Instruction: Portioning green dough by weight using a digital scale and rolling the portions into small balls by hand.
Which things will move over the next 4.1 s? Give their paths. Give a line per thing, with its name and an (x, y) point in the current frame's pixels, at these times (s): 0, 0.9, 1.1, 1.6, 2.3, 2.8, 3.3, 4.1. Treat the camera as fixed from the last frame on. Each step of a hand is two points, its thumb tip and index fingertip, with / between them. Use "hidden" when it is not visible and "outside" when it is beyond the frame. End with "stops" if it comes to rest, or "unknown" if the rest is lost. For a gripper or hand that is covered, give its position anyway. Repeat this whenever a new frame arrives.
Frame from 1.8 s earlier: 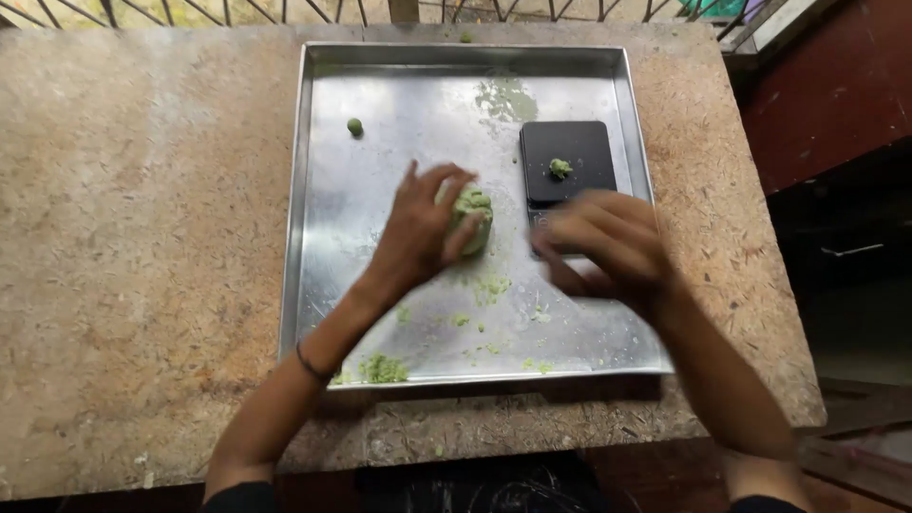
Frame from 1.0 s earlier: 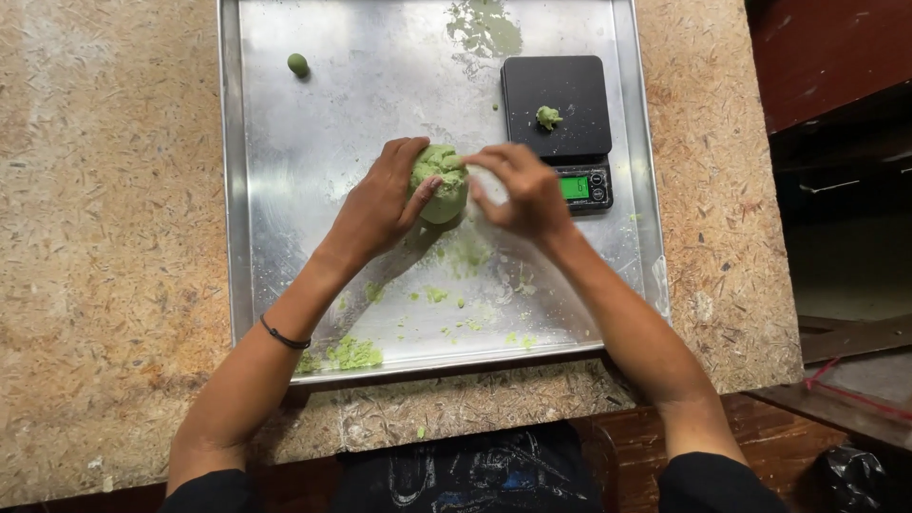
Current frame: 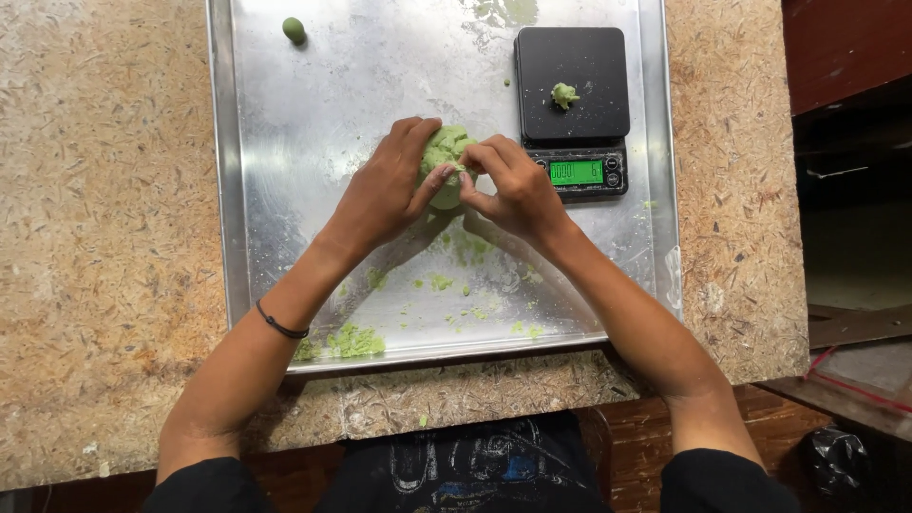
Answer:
small green dough portion: (564, 95) (564, 95) (564, 95) (564, 95) (564, 95) (564, 95) (564, 95) (522, 123)
left hand: (449, 170)/(440, 125) (449, 170)/(440, 124) (447, 169)/(437, 124) (444, 167)/(433, 126) (443, 169)/(433, 122) (447, 170)/(437, 123) (447, 168)/(438, 124) (466, 186)/(467, 130)
right hand: (459, 169)/(460, 163) (466, 177)/(469, 168) (488, 160)/(489, 149) (558, 94)/(563, 84) (471, 165)/(463, 149) (471, 169)/(466, 163) (478, 163)/(474, 159) (520, 136)/(512, 108)

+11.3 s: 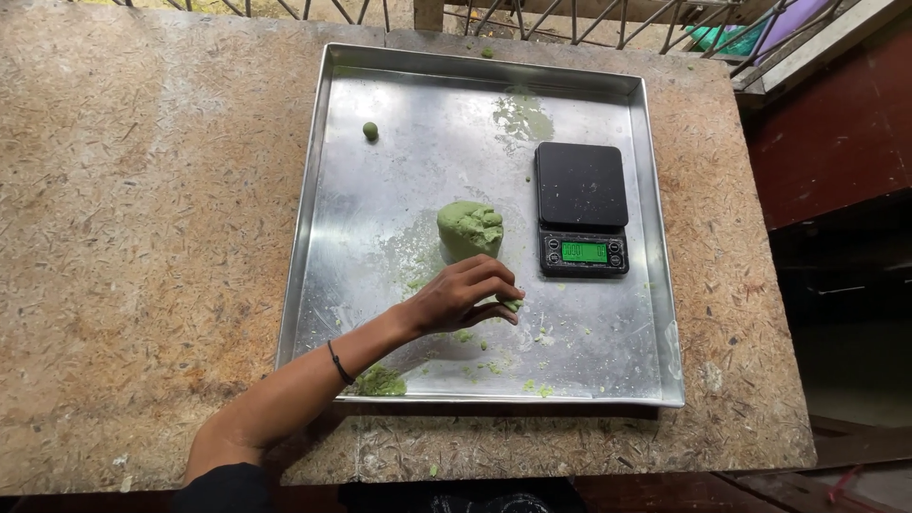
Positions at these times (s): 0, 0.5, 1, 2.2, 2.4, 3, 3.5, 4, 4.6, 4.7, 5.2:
small green dough portion: (512, 304) hidden hidden (503, 310) (503, 306) (503, 295) (501, 302) hidden hidden hidden (496, 280)
left hand: (520, 317)/(517, 297) (505, 290)/(513, 273) (514, 297)/(515, 288) (515, 305)/(513, 301) (514, 305)/(522, 288) (507, 295)/(507, 284) (511, 299)/(518, 291) (512, 291)/(523, 276) (507, 283)/(521, 271) (508, 283)/(520, 271) (498, 284)/(504, 269)

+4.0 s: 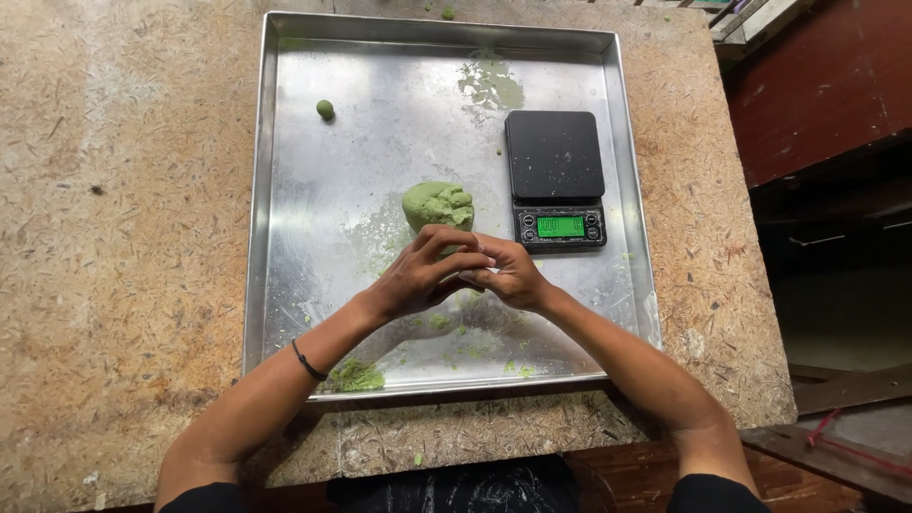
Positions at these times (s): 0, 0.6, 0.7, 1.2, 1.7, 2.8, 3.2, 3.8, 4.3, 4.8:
left hand: (480, 277)/(490, 261) (475, 268)/(488, 255) (476, 268)/(487, 255) (464, 270)/(470, 254) (482, 272)/(487, 259) (487, 292)/(491, 280) (485, 286)/(489, 275) (485, 296)/(482, 285) (489, 296)/(499, 268) (479, 288)/(477, 271)
right hand: (464, 265)/(450, 256) (462, 272)/(465, 266) (461, 269)/(462, 269) (474, 258)/(455, 272) (464, 276)/(476, 287) (459, 294)/(477, 312) (459, 287)/(477, 301) (468, 295)/(475, 306) (466, 286)/(474, 302) (478, 278)/(478, 300)

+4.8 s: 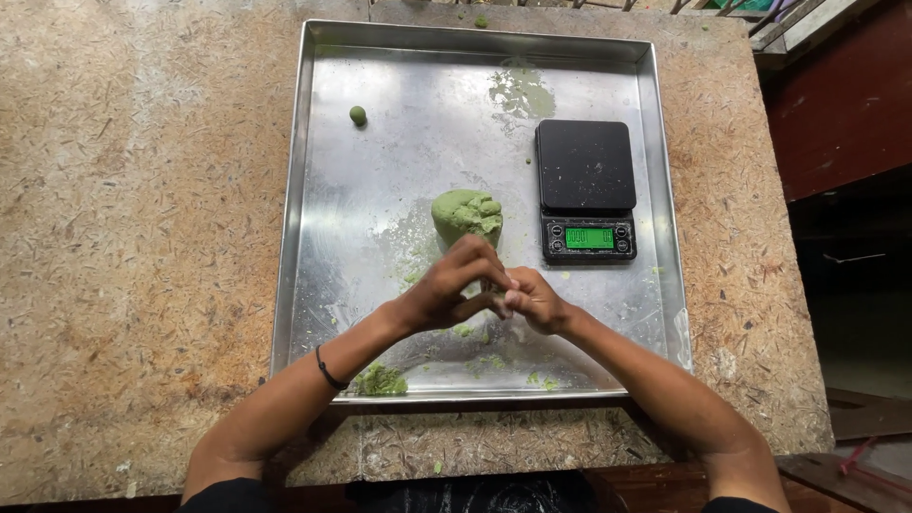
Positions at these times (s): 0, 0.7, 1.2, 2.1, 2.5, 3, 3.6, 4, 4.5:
left hand: (506, 299)/(504, 282) (513, 295)/(521, 274) (513, 310)/(505, 295) (515, 297)/(524, 279) (508, 290)/(503, 278) (514, 300)/(512, 287) (511, 282)/(521, 271) (513, 303)/(517, 294) (507, 290)/(516, 281)
right hand: (504, 289)/(502, 311) (497, 291)/(489, 301) (503, 309)/(501, 306) (490, 297)/(502, 311) (509, 278)/(505, 291) (487, 300)/(498, 309) (497, 287)/(495, 297) (507, 306)/(496, 312) (491, 294)/(497, 313)

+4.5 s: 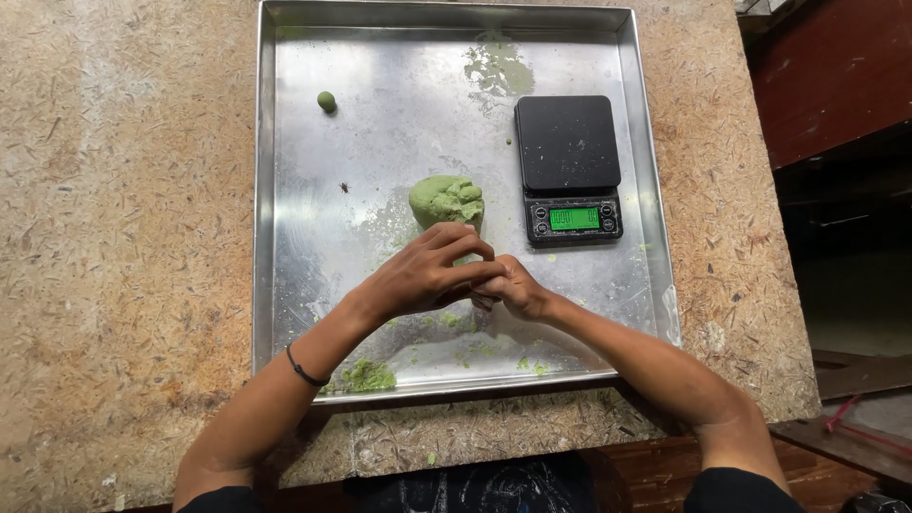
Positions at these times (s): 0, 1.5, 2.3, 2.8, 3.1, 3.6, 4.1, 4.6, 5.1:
small green dough portion: hidden hidden (497, 307) (500, 299) (502, 293) (505, 285) (506, 300) (503, 298) (499, 296)
left hand: (489, 279)/(497, 270) (493, 284)/(504, 263) (500, 312)/(502, 298) (499, 304)/(503, 284) (499, 290)/(508, 266) (500, 297)/(508, 285) (500, 296)/(515, 284) (498, 308)/(513, 281) (491, 287)/(496, 268)
right hand: (475, 283)/(482, 302) (479, 279)/(473, 294) (481, 318)/(488, 319) (464, 295)/(469, 313) (479, 277)/(487, 295) (499, 297)/(490, 305) (518, 309)/(494, 316) (484, 289)/(493, 313) (476, 277)/(483, 297)

